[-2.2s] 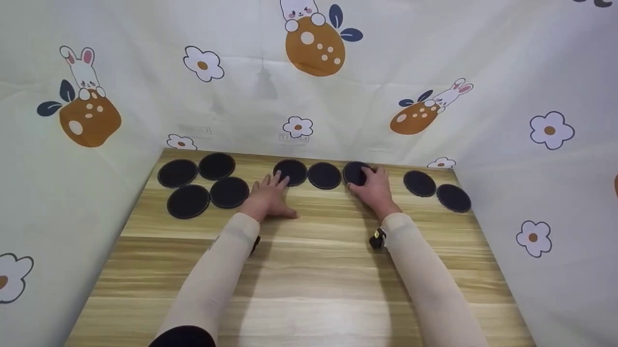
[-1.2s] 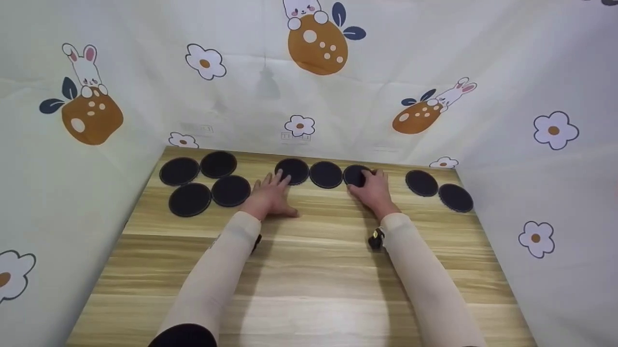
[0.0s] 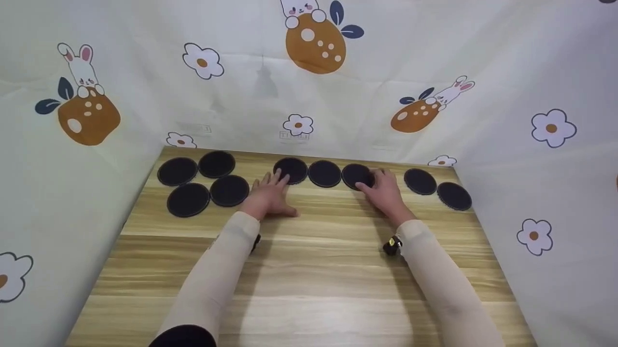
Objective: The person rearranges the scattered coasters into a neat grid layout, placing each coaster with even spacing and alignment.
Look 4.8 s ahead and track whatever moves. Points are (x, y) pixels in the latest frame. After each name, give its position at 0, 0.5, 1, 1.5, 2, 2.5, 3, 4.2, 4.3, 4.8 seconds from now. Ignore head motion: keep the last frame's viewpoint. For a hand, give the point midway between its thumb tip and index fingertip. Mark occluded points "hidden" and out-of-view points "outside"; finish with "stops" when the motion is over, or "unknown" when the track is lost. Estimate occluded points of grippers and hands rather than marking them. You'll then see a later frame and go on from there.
round black coaster: (454, 196) (454, 196) (454, 196) (454, 196) (454, 196) (454, 196) (453, 195) (450, 193) (449, 192) (428, 191)
right hand: (360, 180) (374, 193) (387, 200) (399, 199) (442, 196) (445, 195) (443, 195) (442, 195) (440, 194) (422, 194)

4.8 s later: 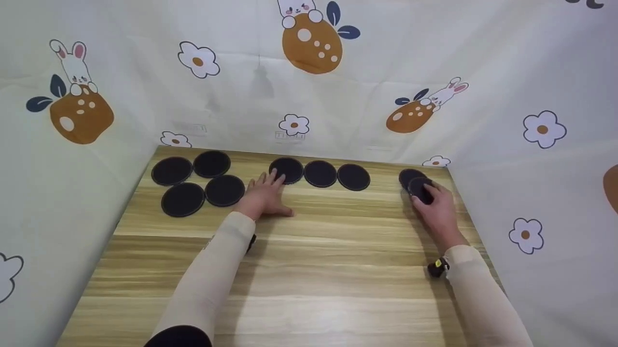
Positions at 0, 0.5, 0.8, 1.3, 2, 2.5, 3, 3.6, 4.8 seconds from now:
round black coaster: (423, 191) (396, 191) (384, 194) (369, 196) (362, 198) (360, 203) stops
right hand: (416, 194) (388, 197) (377, 200) (362, 202) (354, 205) (352, 209) stops

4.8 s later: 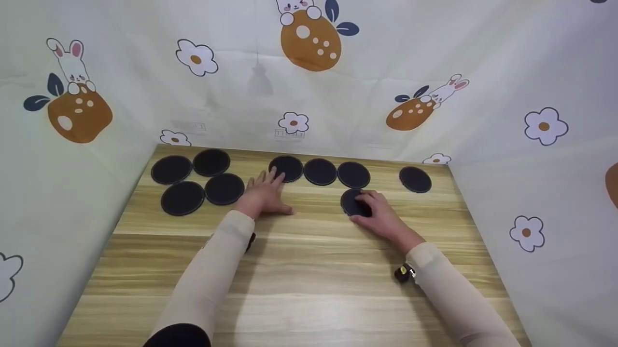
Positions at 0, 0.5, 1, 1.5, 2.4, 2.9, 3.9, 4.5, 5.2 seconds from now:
round black coaster: (224, 189) (224, 189) (224, 189) (224, 189) (224, 189) (226, 188) (226, 187) (232, 187) (263, 191)
left hand: (285, 195) (286, 194) (281, 182) (271, 191) (236, 187) (228, 186) (227, 190) (234, 189) (264, 193)
right hand: (349, 211) (354, 206) (360, 202) (360, 195) stops

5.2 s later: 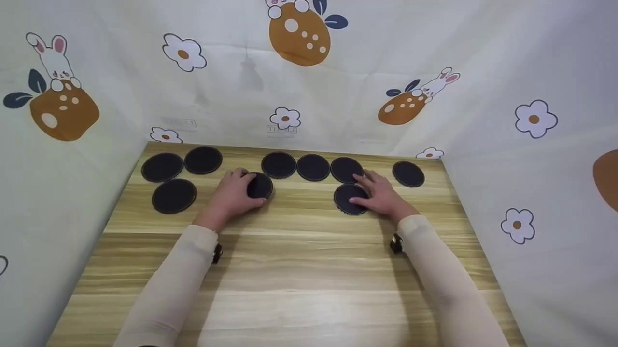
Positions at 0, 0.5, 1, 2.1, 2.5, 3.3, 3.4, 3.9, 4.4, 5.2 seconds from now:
round black coaster: (255, 187) (278, 190) (299, 191) (315, 193) stops
left hand: (256, 190) (280, 193) (300, 195) (316, 196) (316, 200) (317, 200) (317, 200) (319, 199) (317, 197) (254, 180)

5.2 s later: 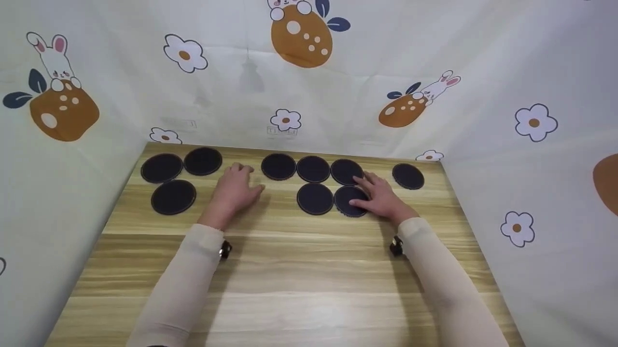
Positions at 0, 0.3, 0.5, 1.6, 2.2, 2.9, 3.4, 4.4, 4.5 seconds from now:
round black coaster: (174, 197) (174, 197) (174, 197) (176, 196) (177, 195) (177, 195) (179, 195) (209, 189) (212, 189)
left hand: (254, 181) (219, 180) (209, 180) (175, 188) (177, 197) (176, 197) (178, 198) (209, 191) (212, 190)

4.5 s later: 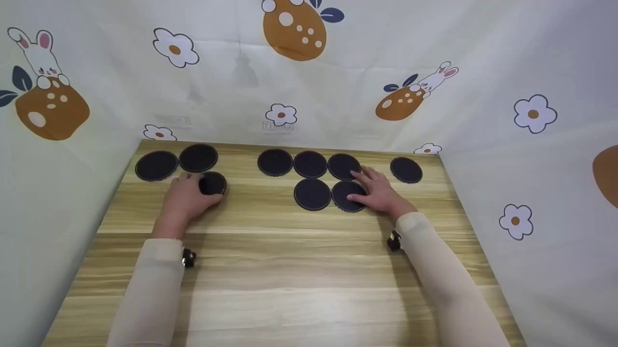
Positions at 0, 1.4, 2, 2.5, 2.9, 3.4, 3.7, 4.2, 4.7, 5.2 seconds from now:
round black coaster: (208, 186) (259, 190) (273, 191) stops
left hand: (208, 188) (259, 194) (275, 194) (278, 194) (277, 194) (276, 194) (276, 195) (276, 195) (266, 189) (227, 180)

